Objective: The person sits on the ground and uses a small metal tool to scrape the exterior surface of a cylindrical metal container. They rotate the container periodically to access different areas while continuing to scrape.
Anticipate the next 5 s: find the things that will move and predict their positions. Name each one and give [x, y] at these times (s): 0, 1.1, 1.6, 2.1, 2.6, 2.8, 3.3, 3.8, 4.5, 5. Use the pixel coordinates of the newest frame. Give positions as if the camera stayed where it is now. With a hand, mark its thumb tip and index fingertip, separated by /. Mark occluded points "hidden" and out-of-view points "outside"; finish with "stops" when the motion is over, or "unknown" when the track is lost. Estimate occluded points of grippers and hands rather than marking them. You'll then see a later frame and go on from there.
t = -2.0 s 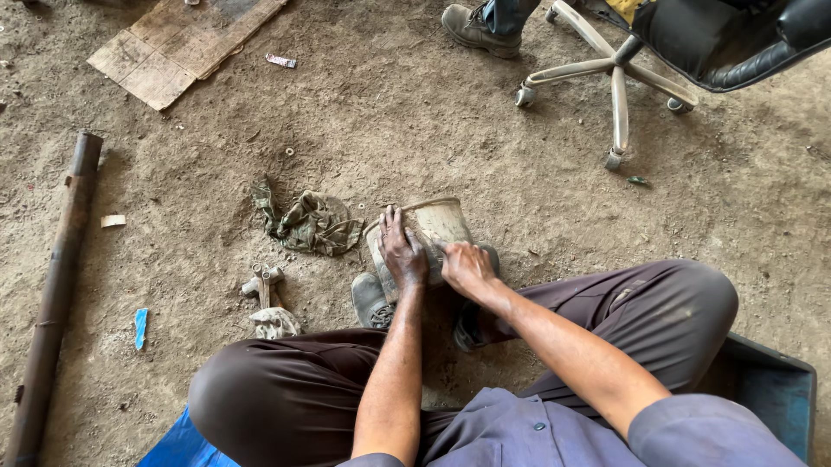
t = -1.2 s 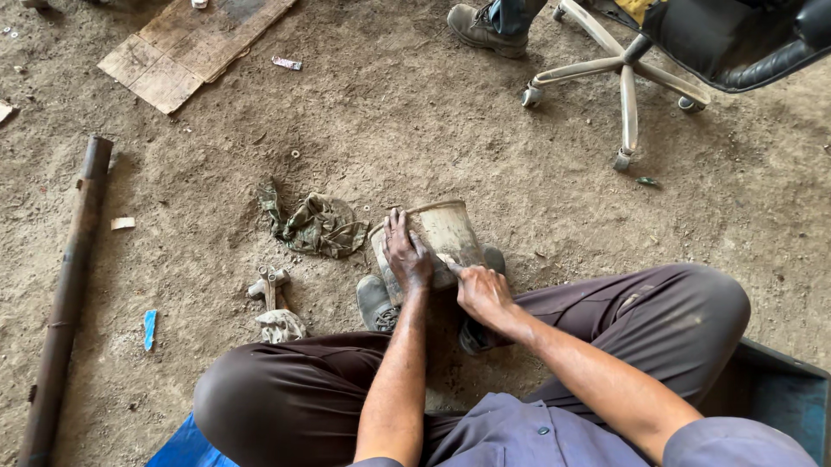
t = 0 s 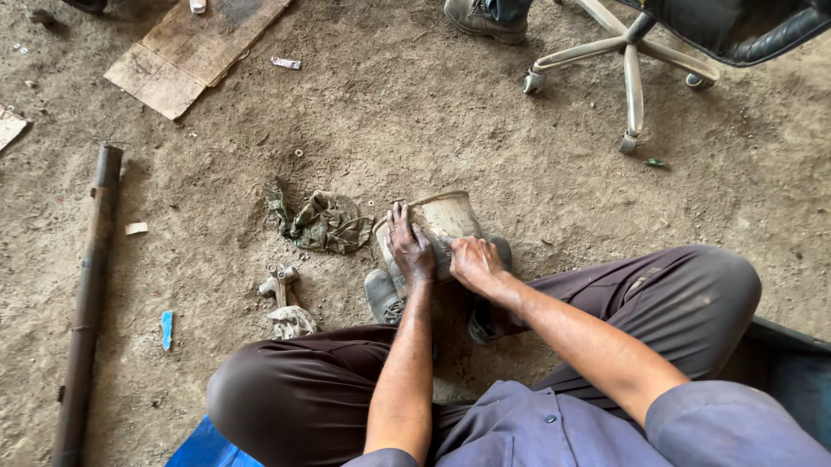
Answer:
small metal scraper blade: [454, 248] [458, 256] [461, 256] [455, 248] [451, 238] [437, 211] [435, 219] [438, 214] stops
left hand: [412, 228]/[405, 205] [414, 225]/[406, 205] [403, 219]/[388, 201] [403, 222]/[389, 205] [404, 222]/[389, 205] [402, 223]/[387, 205] [404, 229]/[388, 211] stops
right hand: [459, 246]/[454, 250] [469, 264]/[456, 251] [474, 261]/[458, 247] [472, 253]/[453, 241] [459, 245]/[455, 242] [454, 224]/[439, 212] [446, 228]/[444, 229] [444, 224]/[433, 208] [432, 221]/[424, 205] [440, 221]/[434, 206]

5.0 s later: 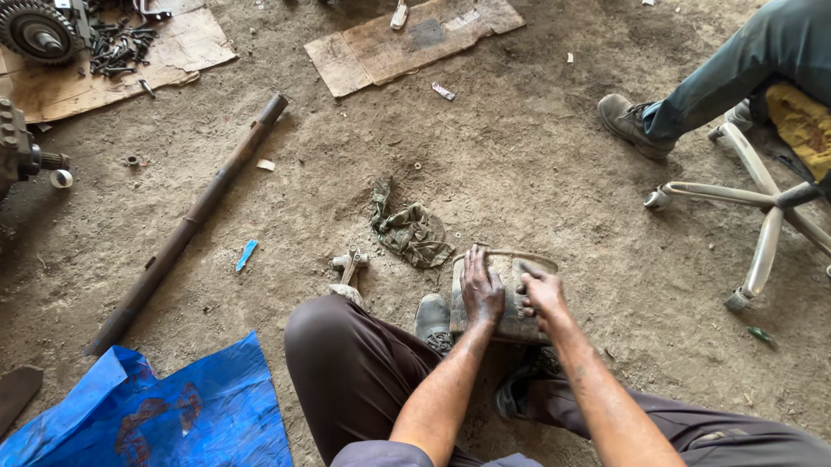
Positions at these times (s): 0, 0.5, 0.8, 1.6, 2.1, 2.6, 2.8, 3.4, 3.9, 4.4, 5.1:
dirty cylindrical metal container: [504, 297] [506, 301] [512, 307] [520, 319] [520, 324] [518, 307] [514, 304] [530, 312] [545, 309] [545, 300] [519, 297]
small metal scraper blade: [528, 271] [543, 275] [540, 282] [574, 336] [571, 332] [570, 317] [567, 314] [582, 323] [597, 316] hidden hidden
left hand: [491, 271]/[481, 250] [493, 273]/[481, 254] [499, 277]/[487, 256] [439, 111]/[422, 90] outside [395, 7]/outside [406, 12]/outside outside [608, 226]/[595, 192] [569, 256]/[561, 248] [523, 251]/[513, 251]
right hand: [526, 280]/[525, 265] [539, 282]/[538, 267] [535, 288]/[538, 281] [550, 343]/[568, 319] [544, 346]/[573, 325] [541, 334]/[561, 324] [539, 332]/[562, 321] [552, 336]/[575, 331] [563, 329]/[586, 325] [553, 321]/[580, 322] [530, 318]/[551, 307]

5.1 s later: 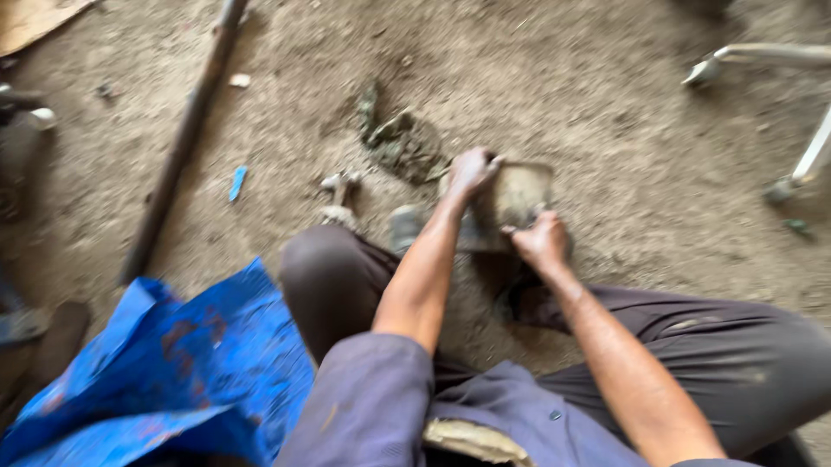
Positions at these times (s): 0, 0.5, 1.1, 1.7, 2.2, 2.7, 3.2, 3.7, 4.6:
dirty cylindrical metal container: [499, 208] [500, 114] [502, 128] [500, 104] [506, 103] [519, 143] [524, 139] [531, 110] [528, 110]
small metal scraper blade: hidden [572, 152] [523, 67] [510, 77] [521, 83] [540, 12] [555, 36] [620, 69] [588, 116]
left hand: [507, 156]/[498, 156] [528, 129]/[520, 135] [531, 167]/[520, 172] [543, 155]/[522, 151] [510, 158]/[508, 157] [500, 108]/[494, 110] [535, 66]/[507, 93] [570, 40]/[538, 67] [563, 44]/[527, 79]
right hand: [507, 230]/[531, 217] [564, 141]/[569, 140] [523, 72]/[526, 62] [513, 80]/[518, 72] [524, 83]/[527, 76] [547, 25]/[545, 33] [549, 34]/[557, 57] [617, 65]/[607, 78] [587, 118]/[582, 120]

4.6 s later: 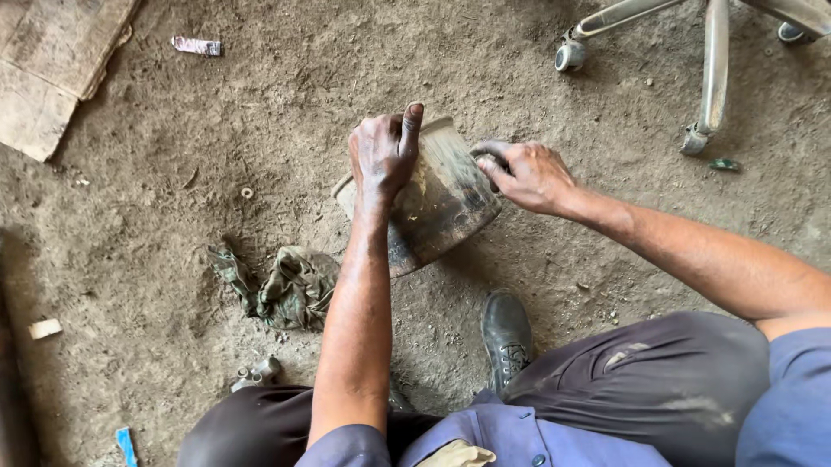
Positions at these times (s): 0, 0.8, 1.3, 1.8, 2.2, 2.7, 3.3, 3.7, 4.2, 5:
small metal scraper blade: [484, 158] [460, 157] [447, 134] [445, 139] [438, 130] [439, 129] [438, 127] [449, 139] [452, 131] [460, 115]
left hand: [415, 112]/[395, 154] [408, 108]/[393, 144] [405, 100]/[406, 131] [410, 100]/[406, 131] [410, 95]/[404, 129] [415, 94]/[405, 127] [416, 93]/[404, 127] [421, 91]/[403, 127] [425, 93]/[411, 121] [423, 86]/[409, 108]
right hand: [486, 165]/[478, 160] [469, 156]/[461, 150] [438, 142]/[446, 134] [446, 140]/[440, 129] [433, 135]/[440, 121] [440, 138]/[433, 123] [439, 133]/[442, 128] [457, 136]/[455, 139] [460, 131]/[452, 130] [459, 114]/[462, 125]

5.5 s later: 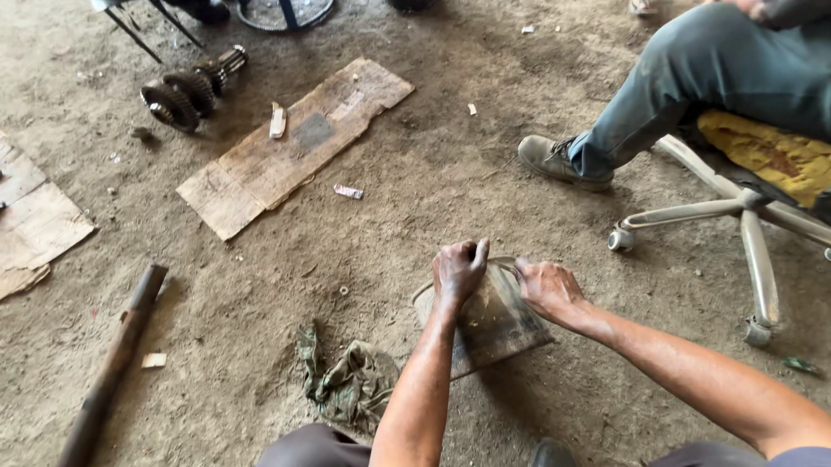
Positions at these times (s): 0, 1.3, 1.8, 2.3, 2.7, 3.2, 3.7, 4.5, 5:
dirty cylindrical metal container: [483, 319] [489, 325] [490, 324] [487, 318] [489, 317] [495, 306] [492, 310] [487, 317] [486, 319]
small metal scraper blade: [519, 271] [500, 271] [515, 274] [496, 259] [505, 258] [507, 251] [506, 253] [504, 265] [492, 268]
left hand: [487, 240]/[479, 255] [465, 235]/[481, 257] [476, 234]/[484, 255] [479, 226]/[484, 245] [483, 223]/[486, 243] [488, 216]/[492, 236] [489, 220]/[490, 236] [472, 230]/[481, 246] [474, 233]/[482, 248]
right hand: [524, 271]/[527, 276] [499, 276]/[505, 286] [505, 271]/[519, 279] [503, 259]/[510, 269] [505, 254]/[510, 263] [510, 251]/[506, 253] [508, 252]/[511, 255] [501, 261]/[504, 265] [493, 264]/[500, 269]

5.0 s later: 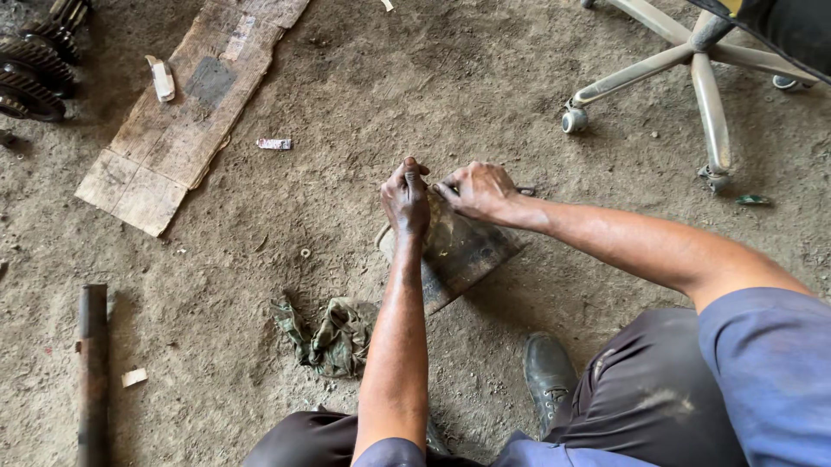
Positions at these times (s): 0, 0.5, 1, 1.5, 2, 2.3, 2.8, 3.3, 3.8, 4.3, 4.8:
small metal scraper blade: [444, 189] [448, 188] [460, 187] [468, 195] [470, 167] [468, 169] [465, 179] [458, 186] [455, 192] [454, 188] [450, 180]
left hand: [410, 159]/[426, 172] [410, 157]/[424, 168] [411, 160]/[427, 174] [411, 166]/[425, 172] [411, 148]/[426, 162] [409, 145]/[427, 160] [445, 155]/[437, 174] [431, 169]/[428, 196] [405, 186]/[418, 187] [403, 181]/[413, 180] [406, 176]/[417, 184]
right hand: [442, 185]/[453, 188] [442, 186]/[449, 185] [451, 184]/[463, 190] [456, 198]/[464, 191] [457, 170]/[468, 167] [457, 169]/[465, 171] [463, 177]/[469, 174] [443, 187]/[466, 193] [441, 194]/[466, 206] [442, 184]/[448, 184] [440, 181]/[450, 186]

